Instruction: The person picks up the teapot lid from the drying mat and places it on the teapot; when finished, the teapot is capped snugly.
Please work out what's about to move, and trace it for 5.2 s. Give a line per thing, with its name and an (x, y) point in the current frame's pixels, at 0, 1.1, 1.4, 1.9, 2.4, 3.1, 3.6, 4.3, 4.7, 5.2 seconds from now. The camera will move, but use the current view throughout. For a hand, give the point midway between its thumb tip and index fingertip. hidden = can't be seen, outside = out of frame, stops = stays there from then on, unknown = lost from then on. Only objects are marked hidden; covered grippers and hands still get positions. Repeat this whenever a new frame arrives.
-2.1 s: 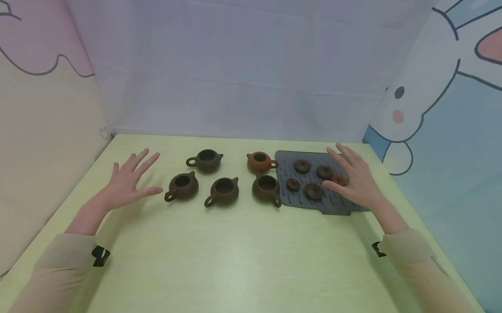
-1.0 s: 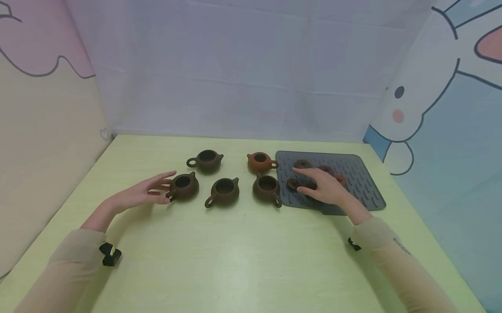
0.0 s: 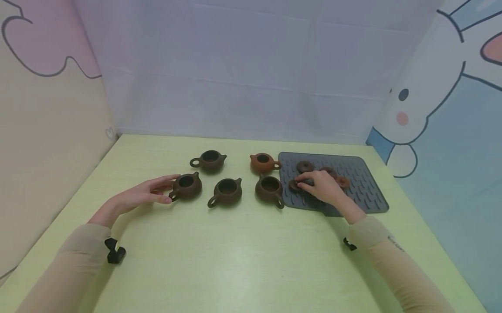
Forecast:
small dark brown teapot lid: (296, 185) (291, 171) (280, 164) (255, 156) (223, 153) (189, 163) (184, 173) (185, 181) stops
right hand: (296, 183) (289, 169) (280, 163) (255, 154) (224, 151) (190, 161) (185, 171) (185, 177) stops

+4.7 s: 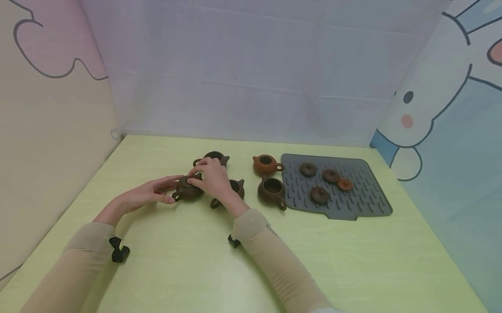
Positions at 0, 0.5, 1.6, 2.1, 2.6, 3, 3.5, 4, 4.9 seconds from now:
right hand: (187, 179) (187, 179) (188, 176) (204, 168) (231, 163) (251, 164) (266, 166) (279, 169) (293, 170)

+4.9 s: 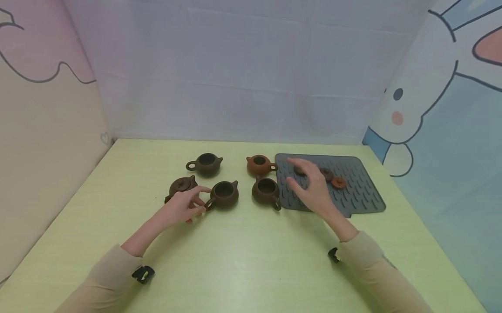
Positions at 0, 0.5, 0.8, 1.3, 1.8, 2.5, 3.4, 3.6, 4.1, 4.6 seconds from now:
dark brown teapot lid: (313, 194) (313, 194) (313, 194) (313, 194) (313, 194) (314, 194) (313, 189) (311, 185) (302, 178) (279, 175)
left hand: (206, 201) (206, 201) (209, 197) (213, 192) stops
right hand: (286, 170) (301, 172) (306, 174) (307, 178) (310, 182) (314, 191) (314, 186) (312, 182) (302, 176) (281, 173)

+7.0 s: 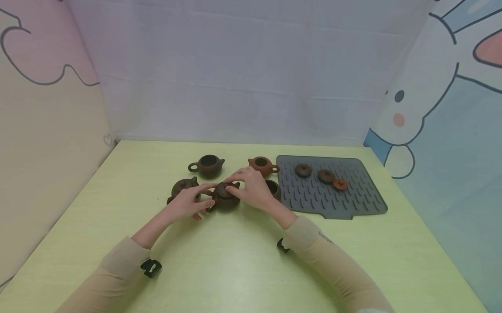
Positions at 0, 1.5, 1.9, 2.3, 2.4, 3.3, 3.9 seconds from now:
left hand: (215, 195) (222, 181) (241, 173) (253, 175) (254, 176) (258, 188) (258, 187)
right hand: (224, 186) (257, 176) (274, 173) (287, 173) (289, 173) (296, 174) (306, 172)

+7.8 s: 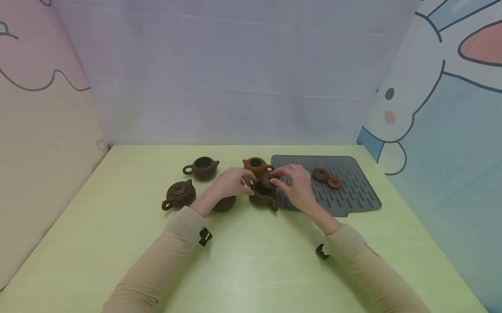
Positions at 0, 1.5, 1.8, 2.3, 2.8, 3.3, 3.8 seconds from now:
left hand: (254, 188) (253, 188) (251, 184) (225, 161) (195, 156) (186, 165) (187, 167)
right hand: (270, 178) (262, 186) (262, 186) (263, 186) (262, 186) (263, 186) (268, 184)

